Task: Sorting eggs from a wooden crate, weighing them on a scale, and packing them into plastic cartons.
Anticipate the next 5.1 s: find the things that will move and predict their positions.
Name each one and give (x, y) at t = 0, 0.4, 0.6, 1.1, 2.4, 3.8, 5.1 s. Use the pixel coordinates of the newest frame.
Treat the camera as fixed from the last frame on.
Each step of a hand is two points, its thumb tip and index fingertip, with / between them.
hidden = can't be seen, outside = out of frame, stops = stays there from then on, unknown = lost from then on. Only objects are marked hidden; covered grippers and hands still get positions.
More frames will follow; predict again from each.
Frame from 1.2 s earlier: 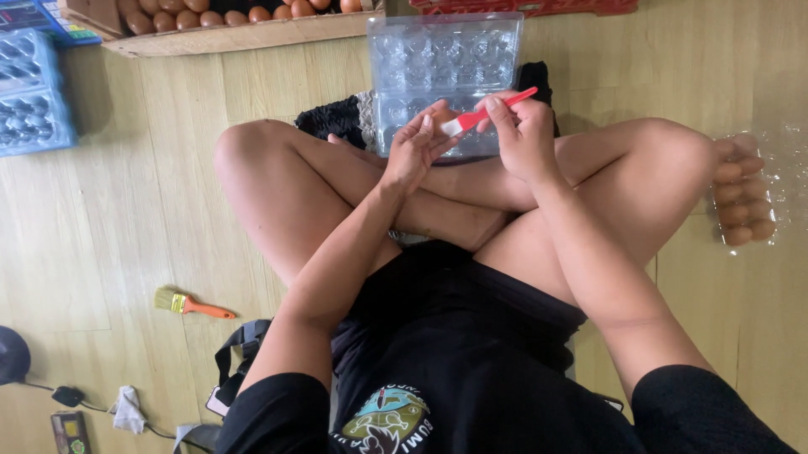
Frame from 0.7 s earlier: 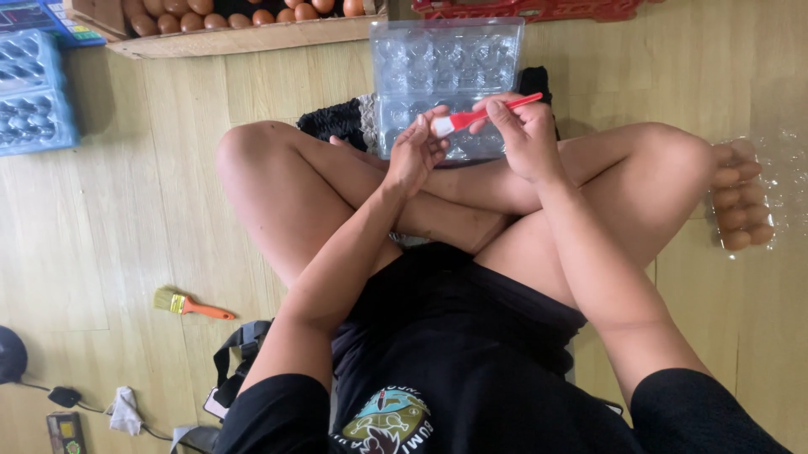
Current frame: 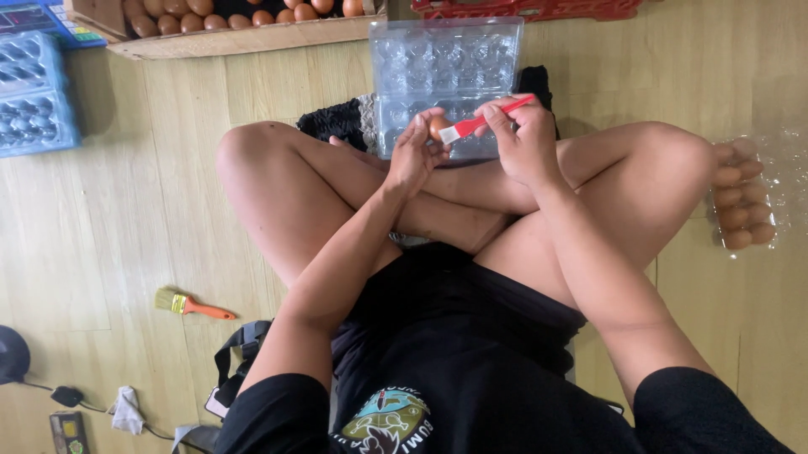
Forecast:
red brush with white bristles: (485, 120) (485, 114) (493, 111) (500, 112) (487, 112) (483, 125) (480, 129)
left hand: (419, 116)/(439, 110) (436, 123)/(442, 114) (442, 124)/(447, 114) (465, 144)/(451, 116) (447, 130)/(447, 108) (428, 118)/(440, 108) (428, 116)/(434, 102)
right hand: (488, 103)/(476, 119) (488, 102)/(474, 112) (498, 95)/(483, 103) (503, 96)/(492, 108) (489, 99)/(476, 108) (485, 108)/(473, 128) (479, 116)/(467, 121)

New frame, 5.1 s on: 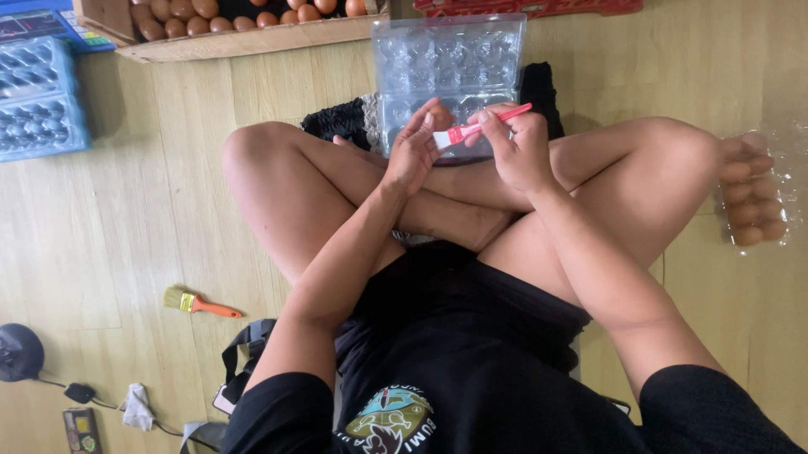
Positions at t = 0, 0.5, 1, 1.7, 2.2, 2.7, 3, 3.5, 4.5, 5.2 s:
brown egg: (439, 119) (436, 118) (439, 118) (451, 130) (450, 133) (457, 137) (454, 150) (455, 157) (455, 131) (408, 103)
red brush with white bristles: (481, 126) (482, 120) (487, 113) (497, 111) (489, 126) (511, 123) (501, 138) (481, 146) (514, 121) (544, 63)
left hand: (430, 114)/(436, 100) (423, 115)/(430, 101) (428, 115)/(440, 102) (441, 118)/(455, 111) (438, 120)/(452, 109) (440, 124)/(458, 119) (469, 162)/(463, 133) (464, 168)/(457, 141) (460, 135)/(455, 111) (421, 109)/(408, 89)
right hand: (479, 113)/(467, 118) (483, 109)/(469, 116) (491, 104)/(474, 108) (501, 98)/(483, 104) (493, 112)/(479, 124) (522, 111)/(500, 118) (505, 118)/(487, 135) (476, 131)/(464, 146) (520, 104)/(500, 114) (559, 47)/(530, 64)

